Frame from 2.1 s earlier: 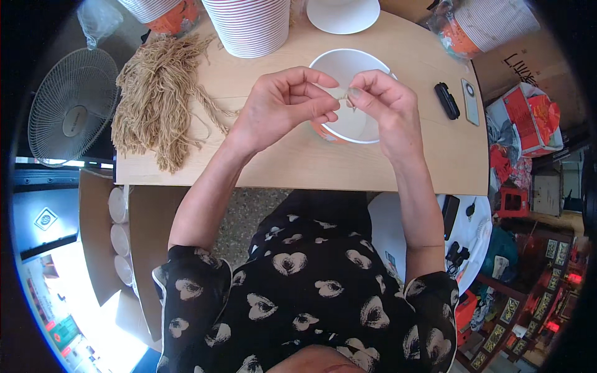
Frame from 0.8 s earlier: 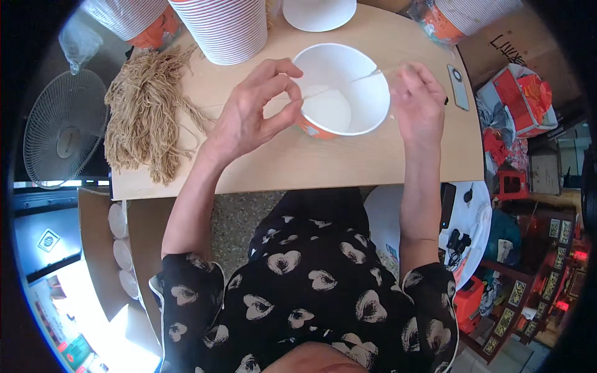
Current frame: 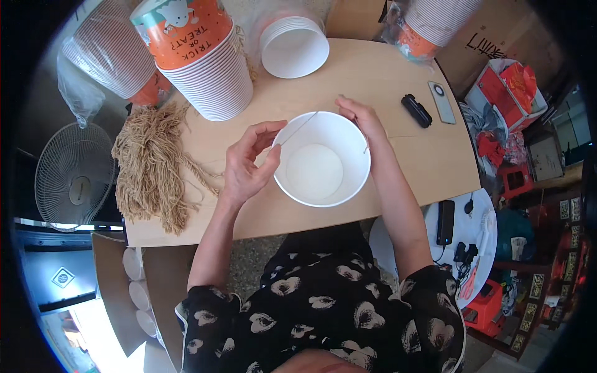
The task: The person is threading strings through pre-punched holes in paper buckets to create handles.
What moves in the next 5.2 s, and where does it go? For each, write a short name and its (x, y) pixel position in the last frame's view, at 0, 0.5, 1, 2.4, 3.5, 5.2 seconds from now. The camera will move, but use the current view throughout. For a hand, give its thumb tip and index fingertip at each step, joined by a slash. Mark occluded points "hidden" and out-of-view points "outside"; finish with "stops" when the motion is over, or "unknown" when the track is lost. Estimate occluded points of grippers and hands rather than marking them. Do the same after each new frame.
orange and white paper bucket: (321, 159) (321, 160) (326, 161) hidden hidden (181, 21)
tan twine string: (312, 116) (309, 116) (314, 120) hidden outside hidden
left hand: (279, 148)/(280, 126) (289, 138)/(283, 122) (288, 139)/(288, 131) unknown

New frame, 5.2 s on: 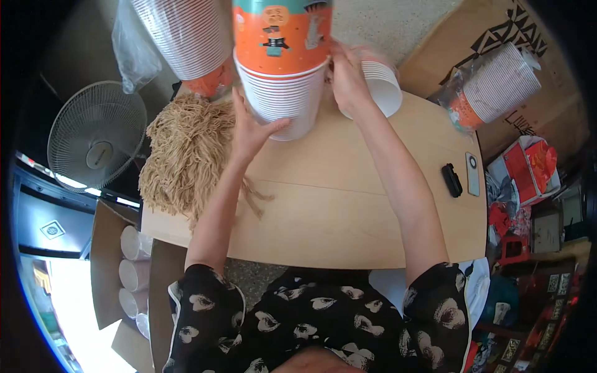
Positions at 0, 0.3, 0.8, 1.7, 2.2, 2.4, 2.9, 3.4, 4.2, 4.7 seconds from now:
orange and white paper bucket: (379, 95) (367, 98) (372, 100) (368, 190) (353, 217) (353, 217) (353, 217) (353, 217) (353, 217) (335, 204)
tan twine string: hidden hidden hidden hidden hidden (248, 237) (307, 299) (354, 303) (356, 298) (392, 277)
left hand: (290, 120)/(236, 84) (296, 110)/(245, 86) (344, 92)/(341, 86) (262, 225)/(261, 219) (242, 215)/(239, 214) (267, 244)/(265, 244) (320, 326)/(320, 321) (329, 304)/(330, 302) (349, 300)/(349, 296) (323, 257)/(334, 249)
right hand: (335, 43)/(320, 40) (391, 82)/(394, 72) (395, 95)/(400, 96) (409, 183)/(414, 187) outside outside (336, 334)/(325, 314) (376, 300)/(375, 298) (355, 301)/(360, 299) (393, 278)/(395, 279)

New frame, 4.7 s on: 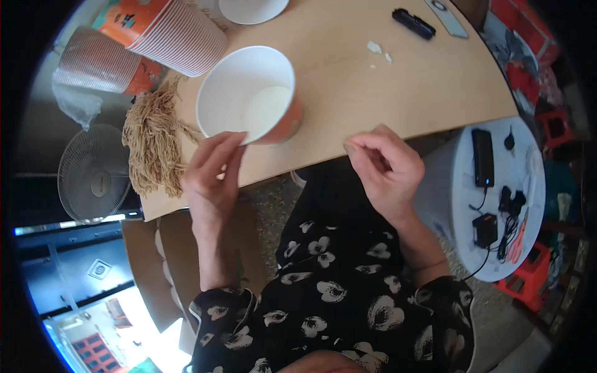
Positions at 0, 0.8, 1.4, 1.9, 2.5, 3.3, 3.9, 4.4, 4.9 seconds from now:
orange and white paper bucket: (250, 97) (245, 99) (244, 104) (241, 108) stops
tan twine string: (346, 145) (292, 115) (290, 117) (293, 115) (294, 106) (307, 103) (305, 98) (309, 110) (304, 96)
left hand: (240, 152)/(243, 136) (273, 129)/(273, 104) (278, 118)/(283, 113) (271, 105)/(270, 103) (277, 124)/(282, 88) (287, 111)/(295, 105) (288, 105)/(297, 104) (289, 107)/(296, 114) (287, 114)/(293, 107)
right hand: (349, 145)/(352, 145) (296, 120)/(297, 116) (294, 122)/(296, 120) (304, 110)/(298, 96) (301, 102)/(299, 97) (314, 85)/(310, 88) (311, 96)/(310, 91) (323, 101)/(324, 102) (312, 92)/(310, 94)

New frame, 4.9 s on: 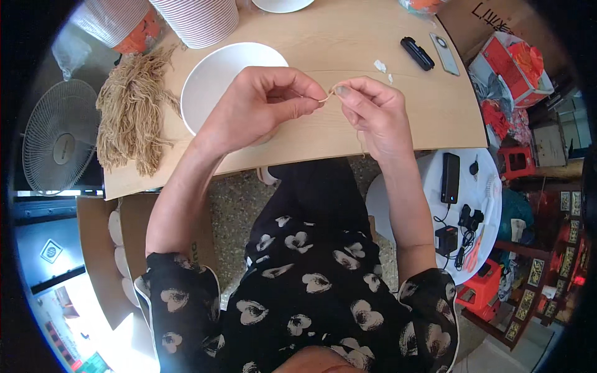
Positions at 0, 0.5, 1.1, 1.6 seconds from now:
tan twine string: (332, 93) (316, 98) (316, 87) (309, 98)
left hand: (314, 105)/(320, 100) (310, 104)/(313, 93) (304, 102)/(305, 101) (300, 96)/(302, 92)
right hand: (341, 92)/(335, 93) (320, 95)/(320, 96) (329, 72)/(324, 69) (307, 110)/(318, 103)

